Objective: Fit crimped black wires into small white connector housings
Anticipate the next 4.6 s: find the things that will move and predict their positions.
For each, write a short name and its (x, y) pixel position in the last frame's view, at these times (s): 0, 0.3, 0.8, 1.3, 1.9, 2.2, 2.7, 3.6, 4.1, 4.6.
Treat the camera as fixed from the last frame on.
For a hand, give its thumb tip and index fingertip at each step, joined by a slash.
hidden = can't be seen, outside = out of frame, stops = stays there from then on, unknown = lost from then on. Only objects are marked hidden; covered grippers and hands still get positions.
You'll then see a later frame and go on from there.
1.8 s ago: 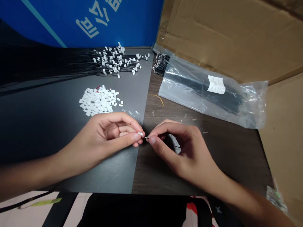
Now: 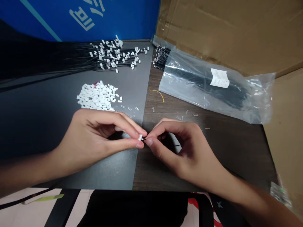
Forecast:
small white connector housing: (141, 137) (141, 138) (141, 139) (141, 139) (144, 136) (144, 137) (142, 134) (137, 127) (90, 47) outside
crimped black wire: (178, 146) (179, 144) (177, 144) (177, 144) (180, 143) (178, 142) (175, 143) (165, 139) (75, 115) outside
left hand: (147, 142)/(142, 143) (144, 141)/(141, 144) (143, 138)/(141, 145) (144, 140)/(141, 147) (142, 137)/(146, 144) (140, 138)/(144, 147) (141, 139)/(147, 147) (143, 130)/(137, 131) unknown
right hand: (142, 145)/(145, 152) (143, 143)/(146, 153) (145, 143)/(145, 151) (144, 143)/(144, 151) (148, 139)/(146, 147) (149, 139)/(145, 147) (147, 138)/(146, 149) (148, 137)/(141, 137) (144, 137)/(138, 138) (158, 66)/(153, 68)

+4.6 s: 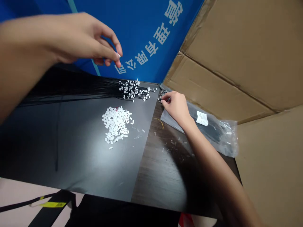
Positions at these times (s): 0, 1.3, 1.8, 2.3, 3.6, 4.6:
small white connector housing: hidden hidden (148, 141) (145, 146) (149, 152) (149, 150)
left hand: (117, 43)/(118, 58) (133, 120)/(133, 126) (149, 141)/(151, 144) (149, 148)/(147, 145) (153, 159)/(154, 154) (157, 159)/(153, 155)

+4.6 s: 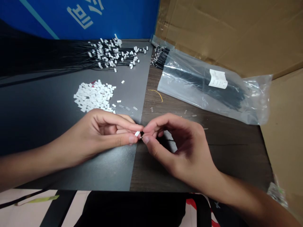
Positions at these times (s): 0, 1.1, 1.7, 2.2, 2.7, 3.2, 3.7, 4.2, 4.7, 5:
crimped black wire: (171, 141) (166, 141) hidden hidden hidden hidden (168, 146) stops
left hand: (149, 144)/(144, 139) (142, 142)/(137, 137) (147, 153)/(132, 144) (145, 142)/(138, 143) (144, 140)/(137, 140) (145, 138)/(140, 138) (138, 139)/(136, 142) (135, 139)/(139, 145) stops
right hand: (140, 137)/(142, 140) (139, 139)/(134, 142) (122, 159)/(138, 142) (123, 154)/(142, 142) (123, 150)/(142, 137) (125, 150)/(141, 136) (126, 152)/(143, 140) (131, 153)/(140, 143) (129, 151)/(143, 144) (131, 154)/(143, 146)

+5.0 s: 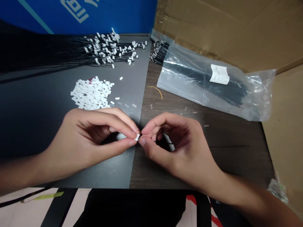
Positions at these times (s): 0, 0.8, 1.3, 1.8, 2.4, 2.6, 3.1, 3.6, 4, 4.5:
left hand: (135, 137)/(137, 144) (136, 137)/(137, 146) (135, 137)/(135, 145) (135, 137)/(132, 148) (137, 138)/(136, 143) (136, 139)/(139, 142) (134, 138)/(136, 144) (136, 137)/(134, 147) (136, 137)/(133, 151) (145, 158)/(137, 147)
right hand: (130, 151)/(141, 143) (128, 152)/(142, 141) (126, 153)/(144, 145) (122, 155)/(143, 144) (123, 153)/(145, 143) (125, 152)/(147, 144) (129, 153)/(144, 144) (136, 149)/(144, 146) (137, 154)/(144, 145) (128, 156)/(145, 144)

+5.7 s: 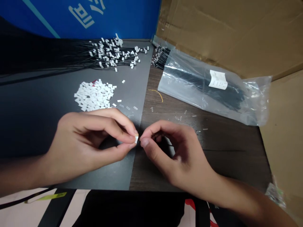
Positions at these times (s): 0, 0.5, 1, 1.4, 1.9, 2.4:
crimped black wire: (170, 146) (207, 151) (207, 152) (149, 139) hidden hidden
left hand: (133, 139)/(132, 151) (135, 139)/(132, 152) (133, 139)/(129, 155) (131, 117)/(123, 113) unknown
right hand: (128, 152)/(138, 148) (120, 159)/(138, 153) (122, 157)/(137, 153) (133, 145)/(131, 137) (150, 113)/(143, 117) (158, 62)/(152, 62)

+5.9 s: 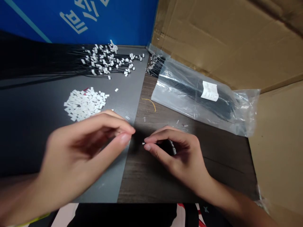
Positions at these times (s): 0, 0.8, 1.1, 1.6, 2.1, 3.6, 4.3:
small white connector housing: hidden hidden (144, 144) (142, 147) (143, 145) (145, 151) (144, 154)
crimped black wire: (172, 148) (173, 152) (149, 147) (148, 152) hidden hidden hidden
right hand: (141, 146)/(142, 148) (140, 150)/(143, 153) (134, 159)/(149, 157) (133, 167)/(149, 160) (133, 164)/(149, 161) (134, 168)/(150, 162) (133, 166)/(146, 163)

